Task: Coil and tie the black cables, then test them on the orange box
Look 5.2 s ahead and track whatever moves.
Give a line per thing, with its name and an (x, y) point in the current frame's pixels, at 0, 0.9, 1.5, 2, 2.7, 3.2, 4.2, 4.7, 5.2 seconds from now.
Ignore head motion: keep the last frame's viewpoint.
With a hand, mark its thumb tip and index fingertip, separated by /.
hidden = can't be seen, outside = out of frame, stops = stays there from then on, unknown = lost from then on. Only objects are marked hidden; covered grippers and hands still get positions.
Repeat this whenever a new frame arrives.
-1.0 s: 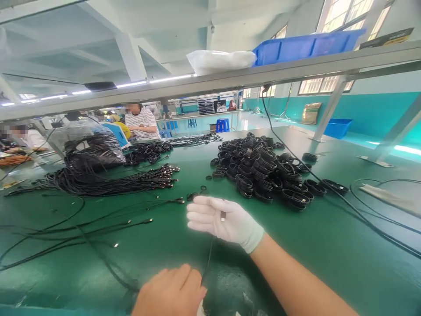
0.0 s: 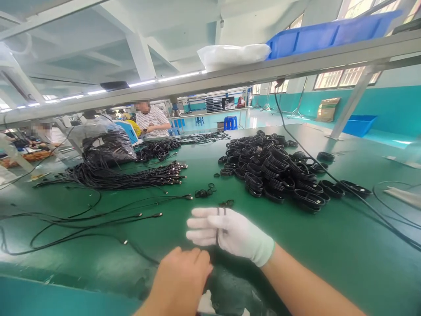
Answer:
black cable: (218, 235) (208, 254) (214, 231) (203, 274) (207, 241) (197, 281) (205, 263) (230, 254) (215, 246)
left hand: (201, 257)/(200, 268) (203, 253)/(196, 254) (197, 256)/(201, 264) (193, 243)/(194, 249) (194, 256)/(194, 273) (194, 270)/(187, 263) unknown
right hand: (212, 221)/(197, 214) (201, 251)/(187, 252) (208, 220)/(199, 211) (198, 270)/(197, 263) (200, 229)/(194, 221) (193, 288)/(182, 284) (194, 297)/(182, 302) (214, 229)/(178, 237) (201, 229)/(174, 233)

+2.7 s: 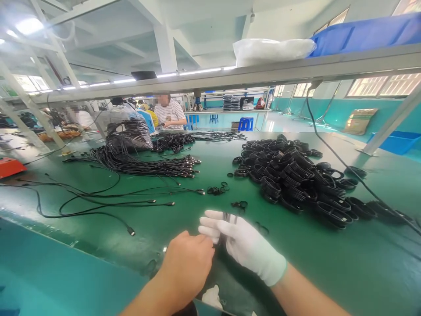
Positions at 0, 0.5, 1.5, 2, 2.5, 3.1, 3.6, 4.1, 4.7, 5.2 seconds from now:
black cable: (223, 235) (213, 272) (227, 256) (278, 250) (245, 240) (236, 234) (224, 283) (220, 261) (214, 301) (225, 250)
left hand: (208, 247)/(206, 263) (208, 261)/(202, 252) unknown
right hand: (218, 222)/(211, 214) (212, 277)/(199, 271) (219, 286)/(201, 288) (260, 222)/(216, 223) (232, 221)/(201, 221) (233, 217)/(211, 203) (223, 275)/(186, 246) (208, 256)/(192, 238) (217, 310)/(208, 288) (221, 232)/(209, 217)

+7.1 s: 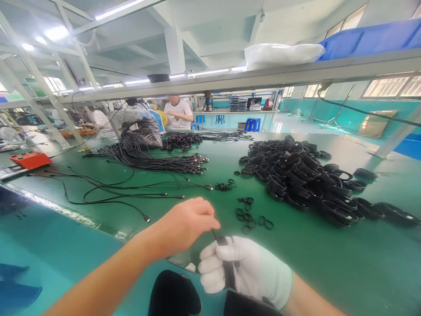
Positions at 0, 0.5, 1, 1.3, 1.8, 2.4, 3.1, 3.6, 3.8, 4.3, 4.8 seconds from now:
black cable: (228, 266) (226, 258) (218, 249) (224, 261) (223, 265) (229, 222) (230, 224) (234, 229) (270, 190) (273, 191) (252, 202)
left hand: (211, 227)/(217, 238) (212, 233)/(223, 237) (213, 241)/(219, 241) (219, 248)/(236, 239) (218, 245)/(231, 253) (220, 217)/(230, 220) (219, 220)/(226, 218) (220, 216)/(233, 212) (220, 200)/(222, 199) (237, 212)/(237, 215) (229, 206)/(229, 216)
right hand: (221, 251)/(206, 259) (221, 252)/(202, 261) (211, 271)/(199, 275) (223, 301)/(212, 300) (252, 223)/(226, 262) (224, 247)/(208, 217) (222, 241)/(219, 241) (229, 233)/(225, 236) (258, 192)/(253, 189) (262, 187)/(261, 184) (245, 213)/(238, 207)

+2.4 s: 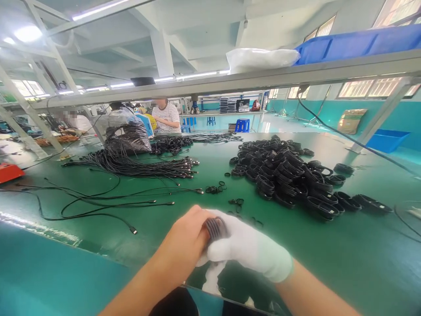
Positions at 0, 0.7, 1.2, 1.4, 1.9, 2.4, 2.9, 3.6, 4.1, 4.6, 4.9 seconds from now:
black cable: (216, 231) (218, 231) (223, 236) (257, 194) (260, 194) (239, 207) (235, 208) (230, 217) (235, 220) (232, 218) (229, 222)
black twist tie: hidden hidden hidden hidden (232, 212) (226, 214) (217, 231) (217, 222) (220, 228) hidden hidden
left hand: (207, 226)/(218, 228) (207, 228)/(215, 226) (208, 223)/(221, 218) (208, 206)/(211, 205) (227, 217)/(227, 219) (217, 212)/(218, 223) (205, 242)/(217, 233) (215, 220)/(213, 226) (211, 235)/(214, 247) (219, 209)/(226, 199) (215, 211)/(229, 207)
right hand: (208, 261)/(194, 227) (209, 252)/(206, 252) (216, 243)/(213, 246) (245, 196)/(241, 193) (249, 190)/(249, 187) (233, 220)/(226, 213) (226, 227)/(219, 210) (225, 238)/(212, 211) (237, 246)/(223, 218) (233, 239)/(218, 221) (236, 213)/(217, 225)

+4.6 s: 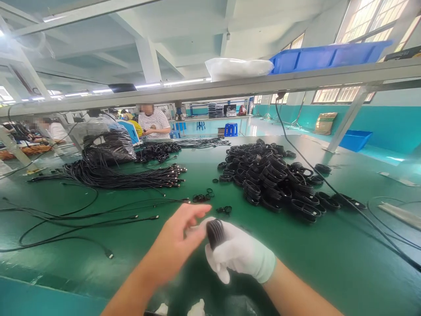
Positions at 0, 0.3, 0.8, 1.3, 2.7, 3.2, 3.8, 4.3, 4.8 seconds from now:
black cable: (215, 235) (213, 240) (215, 230) (246, 175) hidden hidden hidden hidden hidden
black cable: hidden hidden hidden hidden (67, 236) (193, 260) (209, 217) (222, 229) (214, 248)
left hand: (201, 226)/(210, 214) (198, 228)/(213, 221) (183, 221)/(183, 215) (127, 260)/(134, 258) (127, 227)/(126, 223) (186, 236)/(189, 246) (201, 223)/(206, 232) (201, 248)/(194, 258) (200, 221)/(199, 233)
right hand: (216, 262)/(201, 239) (218, 230)/(200, 245) (219, 215)/(206, 223) (242, 179)/(248, 172) (244, 198)/(246, 188) (187, 261)/(169, 285) (217, 222)/(208, 233) (221, 212)/(203, 212) (209, 244)/(184, 243)

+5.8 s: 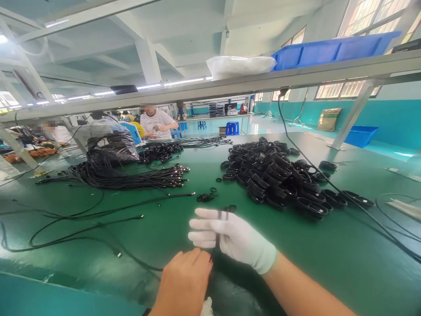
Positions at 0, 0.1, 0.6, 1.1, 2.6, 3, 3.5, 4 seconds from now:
black cable: (218, 235) (214, 247) (217, 241) (206, 269) (205, 277) (202, 263) (200, 265) (205, 271)
left hand: (204, 261)/(204, 271) (209, 258)/(202, 264) (192, 241)/(197, 250) (198, 257)/(193, 253) (196, 250)/(193, 258) (191, 250)/(201, 252) (191, 256)/(201, 253) (201, 263)/(213, 266)
right hand: (212, 224)/(199, 214) (208, 240)/(193, 235) (214, 231)/(200, 223) (202, 266)/(192, 269) (199, 272)/(185, 276) (196, 273)/(181, 285) (197, 296)/(188, 309) (202, 291)/outside

